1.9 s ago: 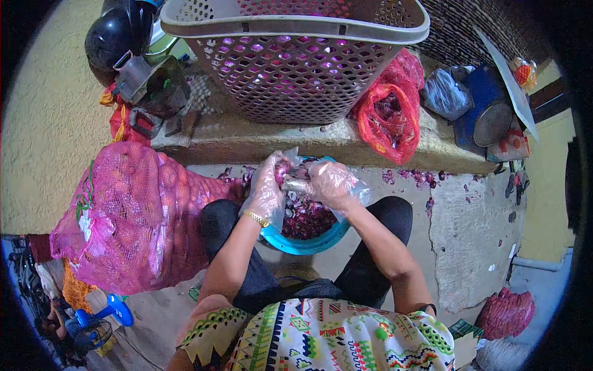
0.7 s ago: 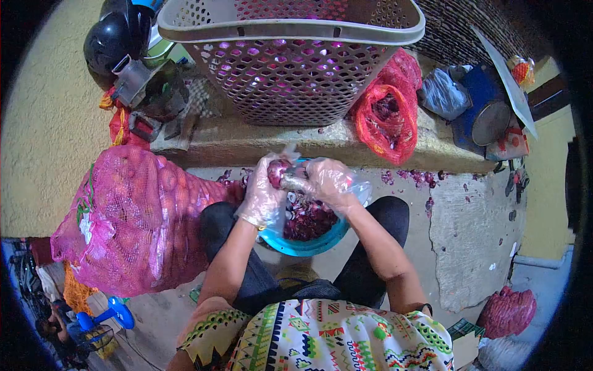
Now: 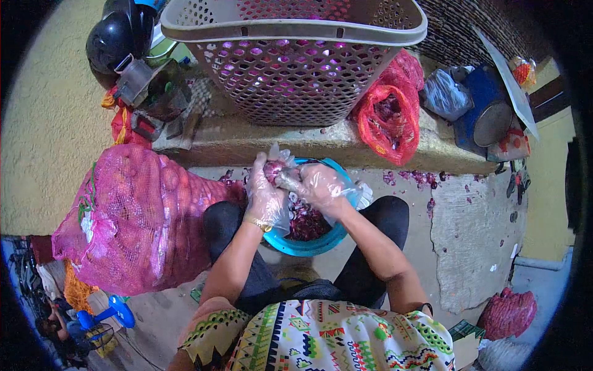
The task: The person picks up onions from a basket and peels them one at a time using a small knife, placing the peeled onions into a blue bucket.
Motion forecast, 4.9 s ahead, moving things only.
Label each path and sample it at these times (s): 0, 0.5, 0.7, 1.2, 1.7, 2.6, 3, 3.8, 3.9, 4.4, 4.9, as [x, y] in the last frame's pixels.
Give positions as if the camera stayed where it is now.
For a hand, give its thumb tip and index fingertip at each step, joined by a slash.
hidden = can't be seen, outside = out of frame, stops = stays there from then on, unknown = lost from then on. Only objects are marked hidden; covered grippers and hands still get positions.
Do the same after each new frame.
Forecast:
small red onion: [273, 172] [277, 175] [271, 174] [277, 172] [276, 170] [268, 172] [266, 168] [263, 163] [265, 161] [267, 160] [277, 161]
small red-handled knife: [296, 174] [300, 173] [294, 174] [301, 173] [300, 170] [291, 173] [287, 173] [311, 175] [311, 173] [308, 167] [308, 159]
left hand: [262, 154]/[275, 148] [268, 153]/[281, 152] [258, 156]/[271, 152] [267, 151]/[278, 159] [264, 150]/[279, 151] [253, 153]/[267, 153] [246, 153]/[261, 153] [248, 148]/[262, 145] [249, 147]/[264, 145] [249, 145]/[265, 145] [263, 148]/[273, 148]
right hand: [284, 181]/[302, 181] [284, 186]/[304, 180] [280, 184]/[301, 183] [288, 181]/[307, 178] [282, 177]/[302, 180] [274, 182]/[293, 180] [272, 175]/[282, 188] [294, 187]/[318, 181] [293, 184]/[318, 180] [302, 169]/[301, 172] [292, 170]/[297, 152]

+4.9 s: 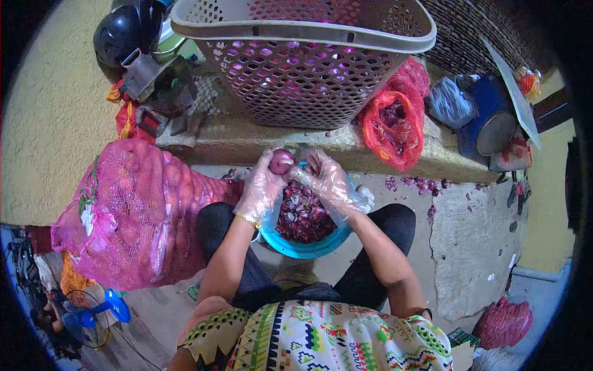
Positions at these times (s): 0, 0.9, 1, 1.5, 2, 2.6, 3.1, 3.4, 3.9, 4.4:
small red onion: [282, 162] [293, 167] [295, 168] [289, 164] [286, 162] [292, 167] stops
small red-handled knife: [312, 162] [320, 154] [320, 153] [326, 152] [330, 181] [322, 183] [317, 186] [313, 186] [308, 180] [308, 179]
left hand: [268, 149]/[278, 149] [301, 172]/[298, 154] [306, 178]/[301, 157] [300, 177]/[290, 149] [296, 174]/[282, 144] [301, 179]/[288, 150] [301, 179]/[289, 148] [299, 179]/[291, 148] [298, 175]/[289, 147] [300, 174]/[291, 147]
right hand: [296, 172]/[302, 155] [308, 165]/[306, 164] [308, 164]/[308, 161] [316, 157]/[314, 154] [333, 195]/[331, 178] [325, 205]/[325, 200] [321, 205]/[323, 204] [316, 210]/[321, 189] [309, 206]/[321, 178] [308, 207]/[319, 180]

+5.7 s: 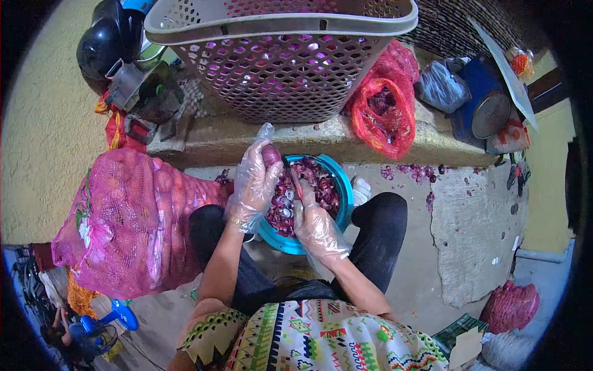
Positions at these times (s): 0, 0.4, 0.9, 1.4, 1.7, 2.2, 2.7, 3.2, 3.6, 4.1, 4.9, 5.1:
small red onion: [271, 157] [258, 152] [274, 160] [281, 169] [279, 172] [261, 161] [259, 160] [258, 159] [259, 159] [261, 160] [271, 167] [272, 165]
small red-handled knife: [295, 180] [304, 175] [299, 147] [300, 146] [324, 134] [300, 161] [299, 150] [294, 149] [292, 149] [293, 145] [294, 164] [294, 165]
left hand: [277, 163]/[268, 139] [252, 147]/[256, 133] [259, 144]/[281, 147] [274, 151]/[286, 152] [273, 155]/[287, 156] [246, 145]/[256, 148] [243, 145]/[254, 149] [239, 146]/[255, 150] [240, 146]/[254, 149] [243, 145]/[255, 150] [252, 142]/[277, 154] [254, 143]/[278, 155]
right hand: [301, 207]/[304, 183] [309, 199]/[305, 188] [285, 162]/[287, 145] [289, 157]/[287, 156] [308, 145]/[308, 152] [293, 178]/[295, 176] [303, 164]/[299, 167] [303, 159]/[294, 165] [299, 159]/[297, 174] [304, 154]/[294, 163] [279, 181]/[299, 168] [278, 183]/[299, 169]

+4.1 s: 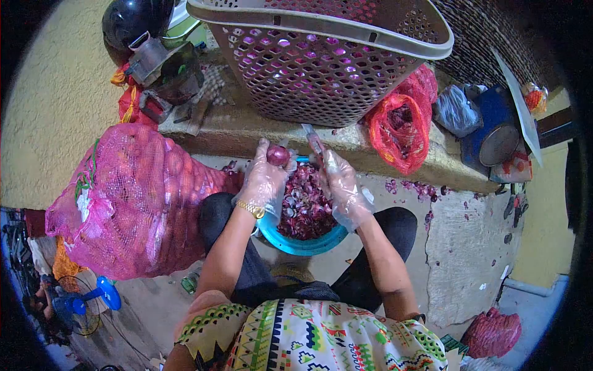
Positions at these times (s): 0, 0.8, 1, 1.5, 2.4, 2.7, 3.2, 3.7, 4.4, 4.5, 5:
small red onion: [278, 156] [290, 164] [290, 163] [292, 164] [291, 163] [294, 161] [293, 161] [292, 161] [289, 175] stops
small red-handled knife: [316, 146] [314, 165] [313, 166] [313, 168] [313, 165] [313, 164] [312, 167] [313, 166] [322, 154] stops
left hand: [263, 138]/[273, 145] [275, 136]/[297, 152] [277, 138]/[298, 153] [278, 139]/[299, 156] [277, 140]/[301, 148] [280, 141]/[299, 148] [276, 141]/[296, 148] [274, 141]/[294, 147] [296, 155]/[301, 153] [297, 158]/[300, 155] [304, 163]/[305, 163]
right hand: [326, 156]/[314, 163] [298, 179]/[317, 169] [297, 181]/[317, 171] [296, 178]/[311, 174] [294, 181]/[318, 173] [295, 175]/[318, 174] [294, 174]/[314, 178] [298, 176]/[317, 178] [311, 158]/[316, 160] [310, 153]/[320, 153] [310, 162]/[322, 154]

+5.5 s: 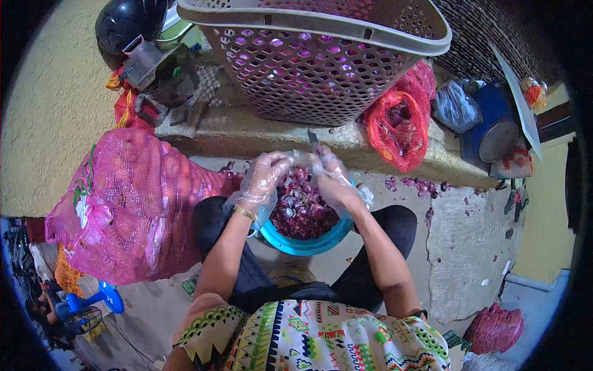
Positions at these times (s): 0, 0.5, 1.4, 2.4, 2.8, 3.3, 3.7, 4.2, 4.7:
small red onion: [281, 176] [284, 170] [280, 162] stops
small red-handled knife: [318, 148] [318, 149] [305, 163] stops
left hand: [291, 163]/[292, 163] [280, 145]/[290, 152] [271, 140]/[284, 146] [273, 145]/[282, 147] [268, 140]/[285, 138] [267, 139]/[287, 136] [263, 139]/[285, 140] stops
right hand: [311, 157]/[314, 150] [311, 153]/[309, 153] [290, 173]/[304, 165] [288, 182]/[310, 167] [287, 176]/[309, 171] [290, 175]/[306, 179] [289, 177]/[307, 167] [289, 176]/[307, 181] [288, 179]/[309, 173]

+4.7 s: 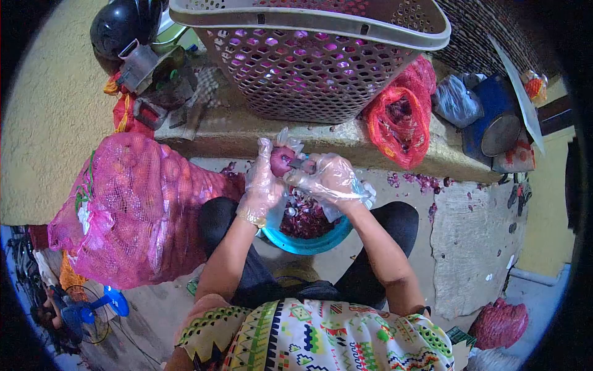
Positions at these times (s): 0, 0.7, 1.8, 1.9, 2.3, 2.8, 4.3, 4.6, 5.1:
left hand: [260, 140]/[284, 139] [262, 140]/[285, 137] [261, 141]/[285, 138] [262, 141]/[285, 135] [274, 143]/[293, 145] [273, 143]/[289, 146] [264, 139]/[292, 151] [273, 144]/[286, 145] [273, 143]/[290, 145]
right hand: [288, 180]/[310, 173] [289, 179]/[309, 177] [290, 178]/[308, 167] [290, 180]/[307, 174] [294, 174]/[313, 177] [291, 181]/[311, 170] [290, 193]/[311, 181] [293, 179]/[313, 166] [290, 177]/[312, 167]

